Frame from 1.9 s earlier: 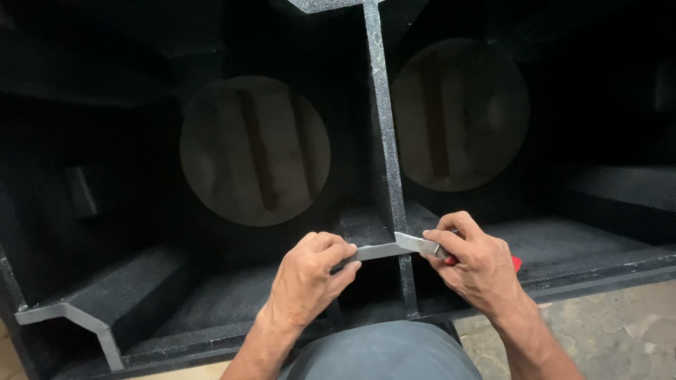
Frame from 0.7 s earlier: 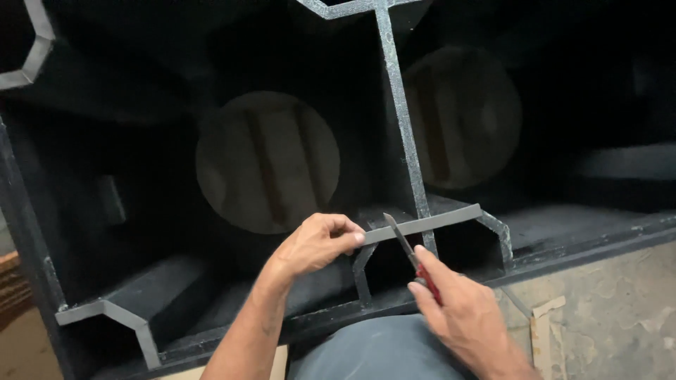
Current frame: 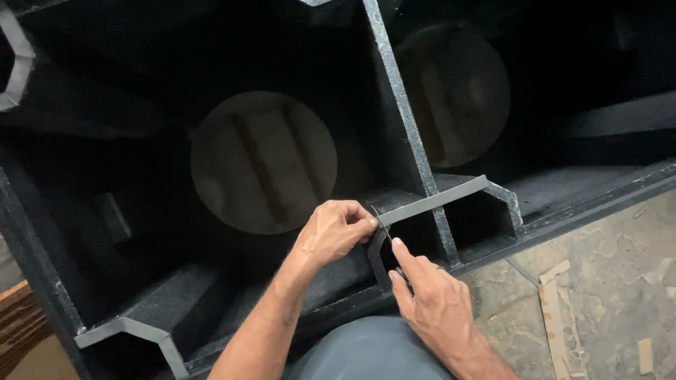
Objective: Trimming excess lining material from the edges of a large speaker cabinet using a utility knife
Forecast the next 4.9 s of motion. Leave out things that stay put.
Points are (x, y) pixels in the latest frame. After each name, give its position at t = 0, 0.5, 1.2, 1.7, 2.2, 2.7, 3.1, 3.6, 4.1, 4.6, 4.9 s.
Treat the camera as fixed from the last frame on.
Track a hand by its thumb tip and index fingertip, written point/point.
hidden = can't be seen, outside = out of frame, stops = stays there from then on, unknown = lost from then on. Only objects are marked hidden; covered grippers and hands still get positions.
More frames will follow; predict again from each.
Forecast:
red utility knife: (397, 264) (402, 266) (414, 266) (429, 225) (416, 215) (413, 214) (412, 211) (410, 211) (450, 238) (428, 252) (426, 252)
medium gray foam strip: (430, 203) (433, 202) (448, 197) stops
short gray foam strip: hidden hidden (349, 224) (390, 246) (376, 240) (375, 236) (375, 235) (375, 234) (378, 220) (385, 218) (385, 219)
left hand: (373, 222)/(373, 234) (371, 220)/(374, 234) (341, 228)/(354, 219) (382, 257)/(376, 259) (372, 254)/(364, 254) (370, 250)/(364, 251) (372, 250)/(365, 252) (371, 250)/(364, 254) (384, 220)/(375, 225) (391, 217)/(383, 220) (392, 217)/(384, 222)
right hand: (395, 275)/(397, 241) (398, 279)/(398, 244) (410, 283)/(409, 258) (399, 238)/(407, 237) (390, 222)/(398, 225) (387, 217)/(395, 223) (387, 215)/(394, 221) (386, 215)/(392, 219) (440, 253)/(442, 226) (434, 267)/(427, 242) (432, 269)/(424, 243)

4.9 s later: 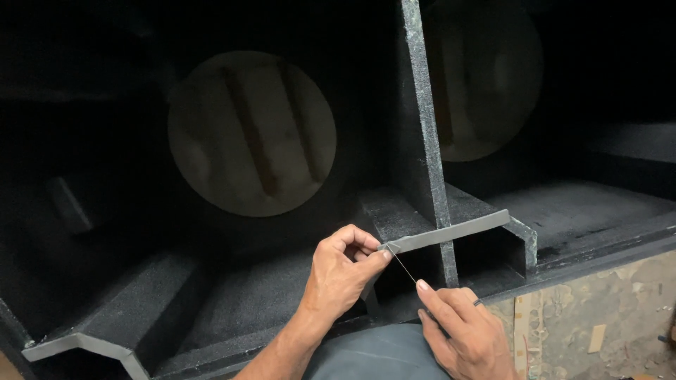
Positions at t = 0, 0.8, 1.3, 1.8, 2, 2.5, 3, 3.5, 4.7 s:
red utility knife: (423, 291) (411, 278) (429, 303) (434, 268) (422, 252) (424, 244) (430, 250) (428, 248) outside
short gray foam strip: (381, 252) (378, 261) (370, 279) (388, 259) (388, 253) (381, 260) (383, 255) (378, 264) (375, 264)
left hand: (390, 252)/(380, 256) (390, 255)/(382, 257) (391, 260)/(383, 259) (384, 260)/(382, 264) (382, 259)/(382, 261) (371, 240)/(377, 249) (397, 264)/(368, 242) (402, 269)/(373, 224) (373, 335)/(369, 325)
right hand: (426, 308)/(422, 283) (418, 293)/(410, 270) (439, 320)/(427, 296) (410, 269)/(412, 245) (403, 252)/(409, 256) (399, 248)/(408, 248) (407, 252)/(407, 245) (407, 253)/(406, 245) outside

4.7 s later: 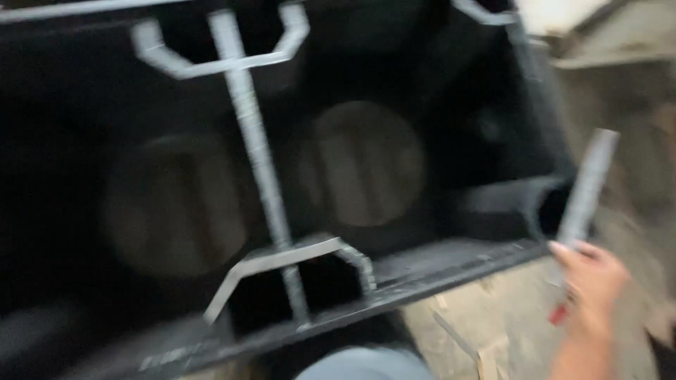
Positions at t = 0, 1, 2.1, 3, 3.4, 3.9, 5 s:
red utility knife: (566, 283) outside (239, 304) (233, 311) (233, 311) (233, 306) (268, 323)
long gray foam strip: (582, 206) outside (198, 240) (202, 236) (205, 248) (204, 251) (190, 236)
left hand: (220, 370)/(220, 361) outside (196, 339)/(201, 313) (187, 341)/(189, 324) (202, 350)/(197, 345) (205, 341)/(200, 332) (195, 285)/(187, 292)
right hand: (556, 245)/(572, 246) outside (213, 327)/(218, 322) (208, 334)/(217, 327) (211, 331)/(220, 329) (212, 326)/(218, 325) (285, 344)/(257, 316)

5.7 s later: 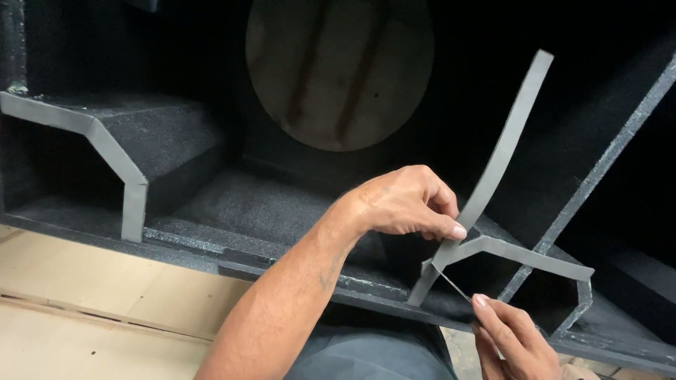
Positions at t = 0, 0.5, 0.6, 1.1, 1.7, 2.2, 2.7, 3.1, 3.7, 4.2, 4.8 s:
red utility knife: (472, 305) (469, 305) (469, 303) (465, 295) (489, 314) (488, 295) (464, 266) (479, 293) (471, 303) (484, 311) (462, 283)
long gray foam strip: (494, 174) (494, 178) (491, 181) (494, 186) (464, 118) (520, 197) (537, 266) (476, 171) (457, 173) (468, 179) (462, 185)
left hand: (464, 235)/(448, 240) (466, 238)/(451, 243) (466, 237)/(449, 242) (469, 239)/(452, 245) (440, 227)/(398, 229) (435, 278)/(422, 285) (435, 275)/(421, 274) (429, 266)/(410, 280) (430, 265)/(404, 278) (431, 269)/(415, 284) (421, 279)/(398, 289)
right hand: (479, 329)/(471, 297) (473, 326)/(471, 300) (474, 325)/(471, 298) (472, 317)/(469, 287) (500, 340)/(492, 305) (460, 295)/(476, 293) (444, 272)/(454, 264) (474, 312)/(481, 276) (477, 319)/(472, 287) (489, 331)/(484, 296) (438, 283)/(468, 306)

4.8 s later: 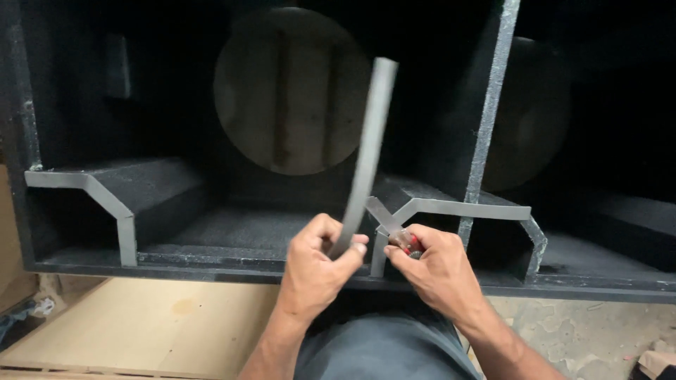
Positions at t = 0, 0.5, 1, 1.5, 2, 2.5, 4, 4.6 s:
red utility knife: (408, 243) (405, 234) (500, 310) (611, 375) (632, 299) (667, 311) (522, 227) (506, 230)
long gray foam strip: (369, 156) (388, 156) (453, 211) (634, 356) (632, 248) (616, 288) (528, 182) (499, 186)
left hand: (361, 243)/(338, 252) (371, 236)/(355, 241) (412, 300)/(396, 292) (286, 332)/(304, 312) (575, 341)/(578, 324) (634, 254)/(616, 241) (487, 277)/(485, 266) (469, 279)/(465, 269)
right hand: (389, 249)/(416, 261) (389, 241)/(400, 253) (458, 309)/(474, 255) (577, 341)/(594, 354) (598, 279)/(617, 287) (641, 315)/(650, 288) (488, 248)/(513, 242) (479, 248)/(498, 246)

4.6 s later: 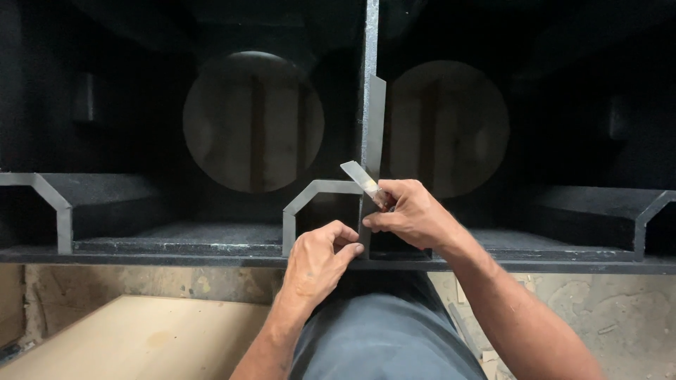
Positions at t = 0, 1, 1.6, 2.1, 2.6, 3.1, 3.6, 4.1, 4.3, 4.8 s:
red utility knife: (386, 203) (390, 183) (389, 163) (391, 163) (433, 205) (421, 200) (420, 200) (421, 199) (419, 199) (437, 201)
long gray foam strip: (373, 164) (374, 163) (368, 161) (367, 164) (365, 165) (366, 166) (366, 166) (366, 167) (365, 166) (367, 142)
left hand: (355, 248)/(356, 242) (359, 244)/(355, 235) (367, 242)/(357, 242) (361, 203)/(354, 208) (374, 174)/(356, 168) (364, 175)/(362, 171) stops
right hand: (366, 221)/(380, 217) (365, 200)/(387, 195) (365, 177)/(381, 175) (370, 176)/(373, 173) (439, 214)/(426, 206) (423, 208)/(405, 201) (423, 204)/(404, 200) (422, 204)/(406, 200) (416, 204)/(403, 201) (436, 206)/(420, 202)

